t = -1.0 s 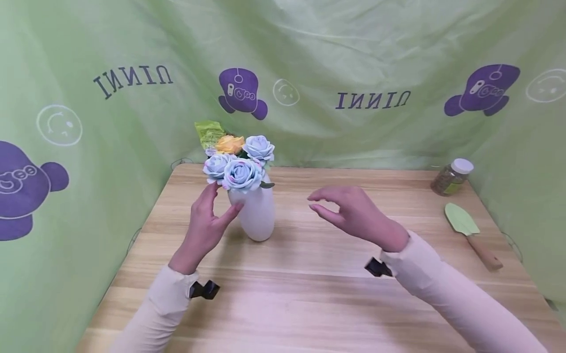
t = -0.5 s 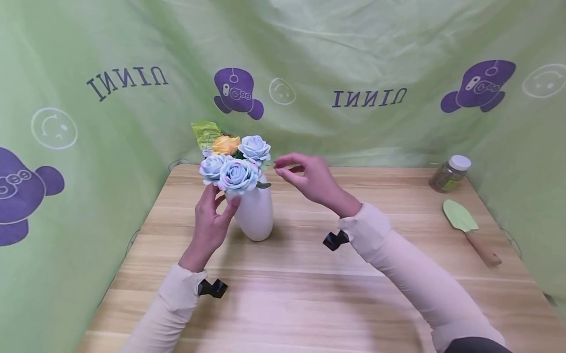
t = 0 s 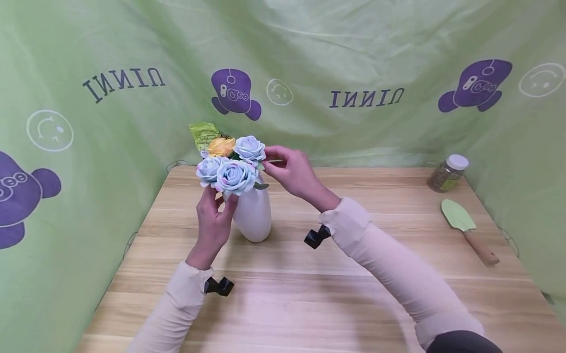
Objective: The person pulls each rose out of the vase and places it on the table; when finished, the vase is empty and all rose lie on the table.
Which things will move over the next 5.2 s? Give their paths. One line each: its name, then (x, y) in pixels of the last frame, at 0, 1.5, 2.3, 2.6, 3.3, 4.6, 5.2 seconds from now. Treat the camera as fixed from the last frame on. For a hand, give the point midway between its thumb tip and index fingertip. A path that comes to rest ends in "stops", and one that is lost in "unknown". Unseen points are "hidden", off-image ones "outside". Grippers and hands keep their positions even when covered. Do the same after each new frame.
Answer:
light blue rose: (250, 149) (248, 147) (254, 139) (255, 137) (253, 136) (294, 121) (305, 122)
right hand: (260, 159) (252, 156) (259, 145) (260, 144) (259, 143) (288, 122) (299, 122)

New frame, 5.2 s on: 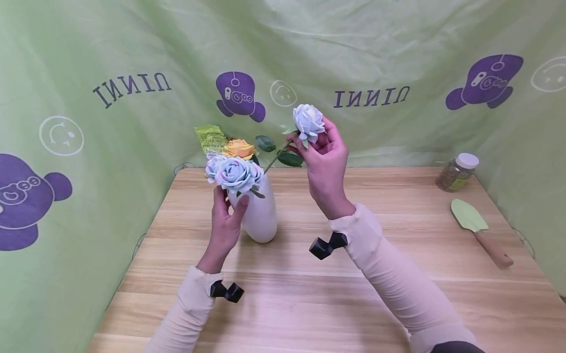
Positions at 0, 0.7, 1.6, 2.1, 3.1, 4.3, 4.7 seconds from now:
light blue rose: (308, 123) (335, 115) (348, 119) (345, 128) (354, 119) (349, 142) (319, 173)
right hand: (301, 123) (327, 115) (341, 120) (338, 129) (347, 120) (344, 147) (318, 180)

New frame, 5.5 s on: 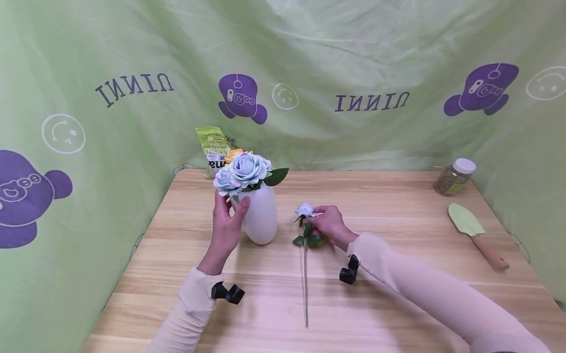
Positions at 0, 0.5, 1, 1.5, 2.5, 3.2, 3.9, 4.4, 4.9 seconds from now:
right hand: (307, 218) (304, 220) (305, 220) (315, 219) (286, 175) (264, 179) (256, 171) (247, 169) (248, 169)

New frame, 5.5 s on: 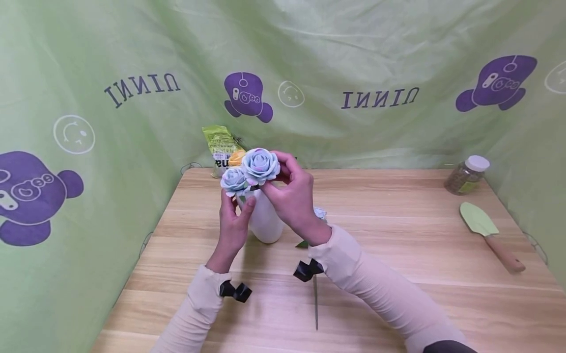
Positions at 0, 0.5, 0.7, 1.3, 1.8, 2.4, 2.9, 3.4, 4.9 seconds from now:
light blue rose with lilac tint: (260, 166) (268, 163) (272, 161) (290, 152) (305, 141) (318, 138) (333, 131) (355, 118) (374, 110)
right hand: (261, 166) (270, 163) (274, 160) (289, 152) (301, 142) (312, 139) (326, 132) (342, 121) (361, 112)

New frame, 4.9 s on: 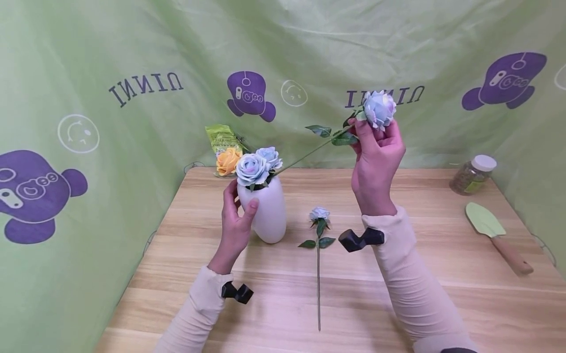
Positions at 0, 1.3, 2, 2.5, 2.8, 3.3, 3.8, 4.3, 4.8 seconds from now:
light blue rose with lilac tint: (378, 109) (381, 135) (373, 143) (352, 176) (344, 197) (339, 208) (338, 210) stops
right hand: (365, 111) (371, 137) (367, 147) (350, 185) (345, 206) (341, 218) (339, 218) (340, 219) (344, 219)

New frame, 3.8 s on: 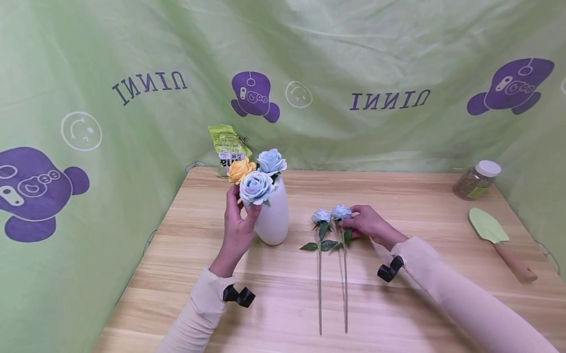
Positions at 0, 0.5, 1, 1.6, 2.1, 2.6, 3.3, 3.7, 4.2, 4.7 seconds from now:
right hand: (342, 221) (342, 221) (347, 222) (356, 207) (324, 180) (292, 168) (273, 167) (270, 167) (271, 161) (270, 157)

